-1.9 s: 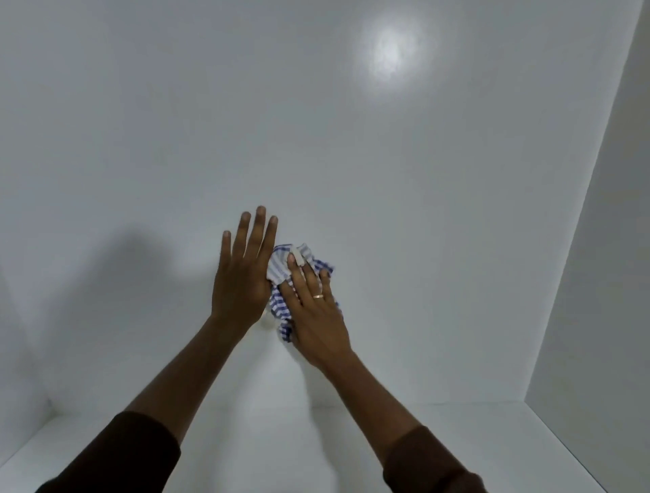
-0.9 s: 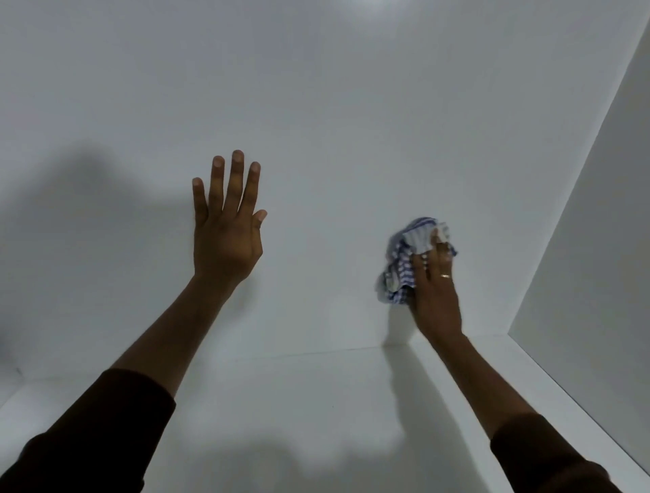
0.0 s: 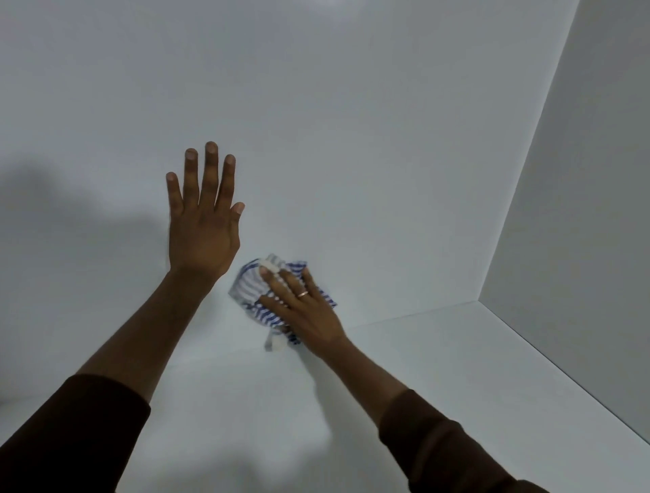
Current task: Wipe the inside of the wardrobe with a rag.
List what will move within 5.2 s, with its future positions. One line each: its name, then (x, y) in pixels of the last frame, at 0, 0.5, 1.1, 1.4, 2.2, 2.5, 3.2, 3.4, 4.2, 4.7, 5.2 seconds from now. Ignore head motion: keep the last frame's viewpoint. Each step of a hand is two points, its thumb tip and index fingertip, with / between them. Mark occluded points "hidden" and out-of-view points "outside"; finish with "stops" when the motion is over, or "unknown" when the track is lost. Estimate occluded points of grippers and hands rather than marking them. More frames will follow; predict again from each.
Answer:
blue and white checkered rag: (276, 297) (369, 258) outside outside outside outside outside outside outside (385, 7) (453, 44)
left hand: (239, 202)/(218, 155) (282, 204)/(265, 156) outside outside outside outside outside outside outside (362, 13)/outside (357, 7)/outside
right hand: (281, 307)/(263, 289) (397, 285)/(367, 247) outside outside outside unknown

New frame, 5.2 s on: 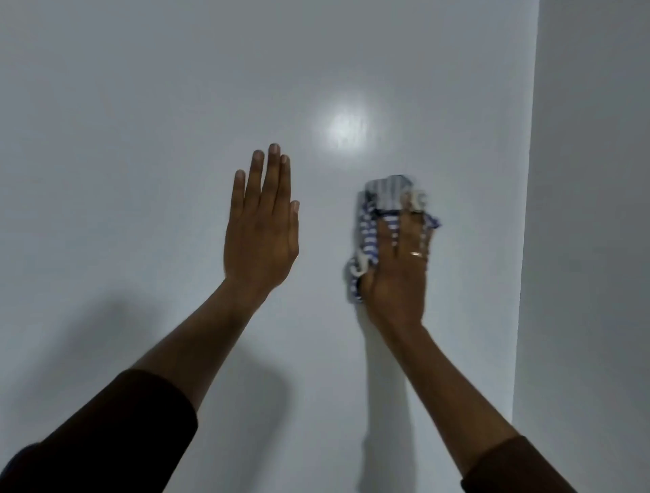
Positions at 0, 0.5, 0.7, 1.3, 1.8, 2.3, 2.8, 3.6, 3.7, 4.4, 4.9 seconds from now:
blue and white checkered rag: (391, 228) (446, 287) (324, 339) (308, 364) (365, 408) (403, 455) outside (448, 332) (472, 231) outside outside
left hand: (290, 201)/(275, 158) (285, 306)/(267, 264) (290, 308)/(270, 265) (286, 300)/(271, 260) (296, 418)/(267, 347) (296, 425)/(265, 348) (297, 425)/(266, 348) (339, 310)/(329, 254) (363, 212)/(356, 153) outside outside
right hand: (353, 251)/(372, 214) (432, 309)/(453, 266) (293, 355)/(308, 307) (278, 396)/(295, 343) (338, 440)/(343, 395) (395, 486)/(404, 438) outside/(396, 468) (440, 346)/(472, 301) (462, 259)/(493, 211) outside outside

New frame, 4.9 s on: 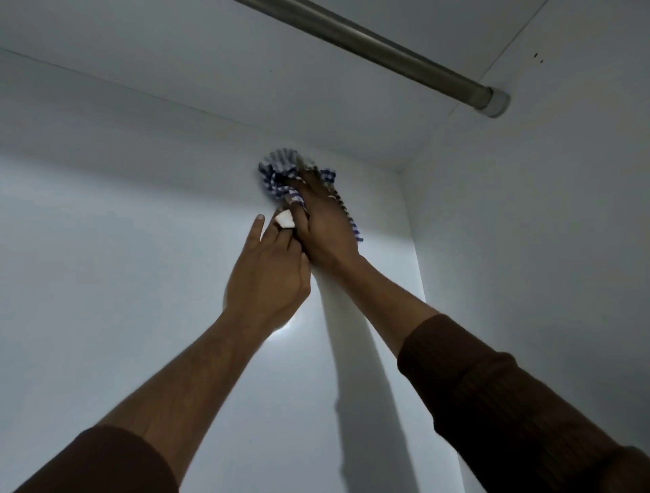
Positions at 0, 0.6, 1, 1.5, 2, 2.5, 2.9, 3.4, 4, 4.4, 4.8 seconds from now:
blue and white checkered rag: (303, 190) (378, 255) (371, 317) (407, 381) (433, 465) outside outside outside outside outside outside
left hand: (300, 251)/(292, 227) (303, 255)/(295, 219) (319, 343)/(316, 293) (305, 424)/(298, 364) (307, 478)/(298, 409) outside outside outside outside outside outside
right hand: (300, 200)/(293, 177) (372, 266)/(368, 238) (365, 339)/(361, 299) (404, 409)/(403, 363) outside/(432, 441) outside outside outside outside outside unknown

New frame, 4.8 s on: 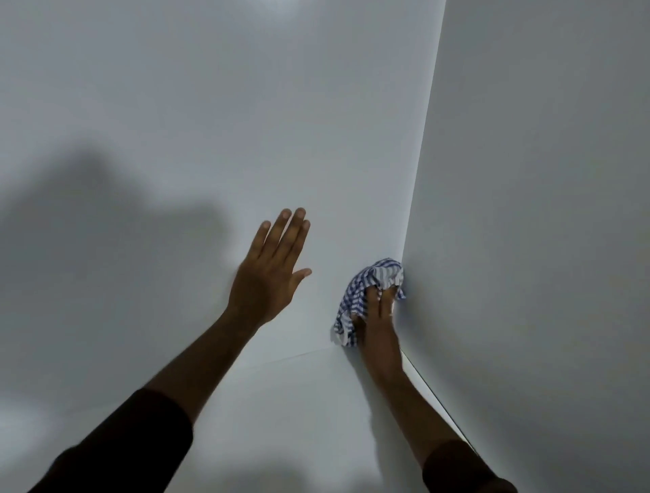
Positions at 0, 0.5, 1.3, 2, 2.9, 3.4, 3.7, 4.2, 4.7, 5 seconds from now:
blue and white checkered rag: (368, 296) (374, 249) outside outside (402, 279) (399, 309) (455, 55) outside outside outside
left hand: (309, 263)/(300, 221) (328, 201)/(324, 153) outside outside (360, 223)/(356, 183) (362, 220)/(360, 181) outside outside outside outside
right hand: (353, 315)/(367, 282) (378, 264)/(379, 221) outside outside (404, 307)/(398, 280) (404, 337)/(396, 315) (445, 117)/(437, 31) outside outside outside

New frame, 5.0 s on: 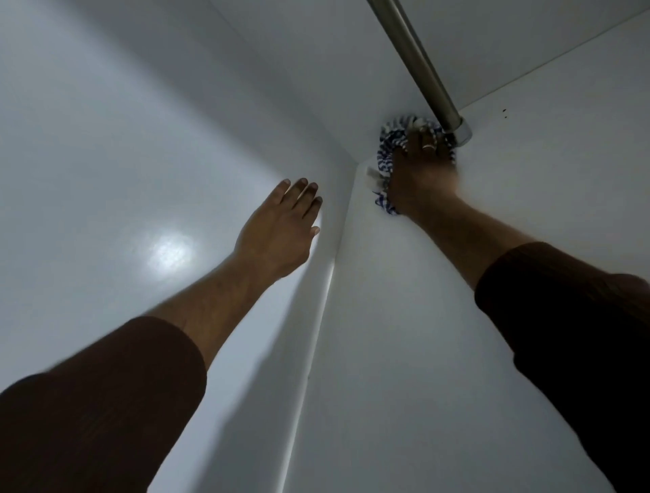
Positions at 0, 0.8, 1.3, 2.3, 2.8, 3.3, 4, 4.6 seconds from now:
blue and white checkered rag: (409, 159) (365, 230) (432, 194) (351, 357) (343, 387) (333, 425) (414, 306) (392, 354)
left hand: (316, 223)/(317, 189) (301, 278)/(301, 232) (299, 276)/(299, 232) (258, 397)/(263, 329) (257, 398)/(265, 333) stops
right hand: (396, 175)/(412, 154) (343, 249)/(352, 209) (398, 225)/(413, 190) (341, 368)/(341, 312) (327, 425)/(327, 361) (346, 448)/(311, 398) (415, 339)/(386, 299) (366, 382)/(350, 331)

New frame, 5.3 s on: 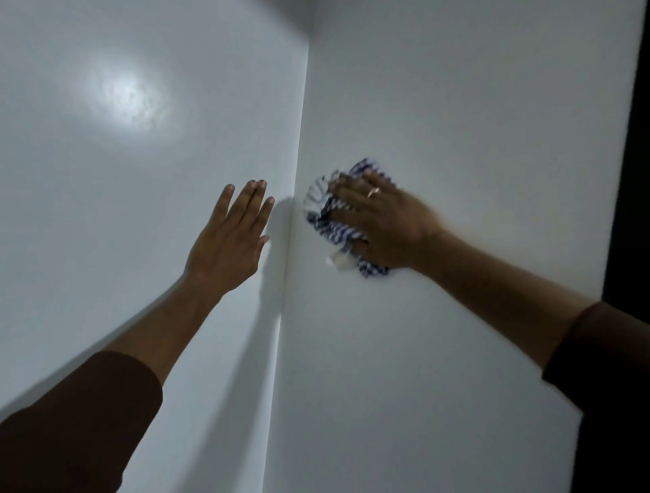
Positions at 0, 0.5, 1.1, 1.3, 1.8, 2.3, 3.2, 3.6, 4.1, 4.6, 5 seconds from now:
blue and white checkered rag: (352, 215) (337, 230) (304, 293) (323, 240) (313, 321) (335, 338) (320, 253) (320, 293) (336, 337) (348, 361) (363, 300)
left hand: (267, 230)/(267, 187) (267, 230)/(267, 188) (267, 232)/(267, 190) (267, 233)/(267, 191) (265, 232)/(265, 190) (263, 292)/(256, 252) stops
right hand: (351, 253)/(334, 221) (334, 252)/(327, 224) (301, 314)/(286, 278) (319, 255)/(305, 221) (324, 330)/(307, 305) (347, 364)/(321, 331) (316, 284)/(301, 251) (332, 300)/(309, 268) (328, 359)/(313, 323) (326, 380)/(317, 346) (337, 318)/(331, 285)

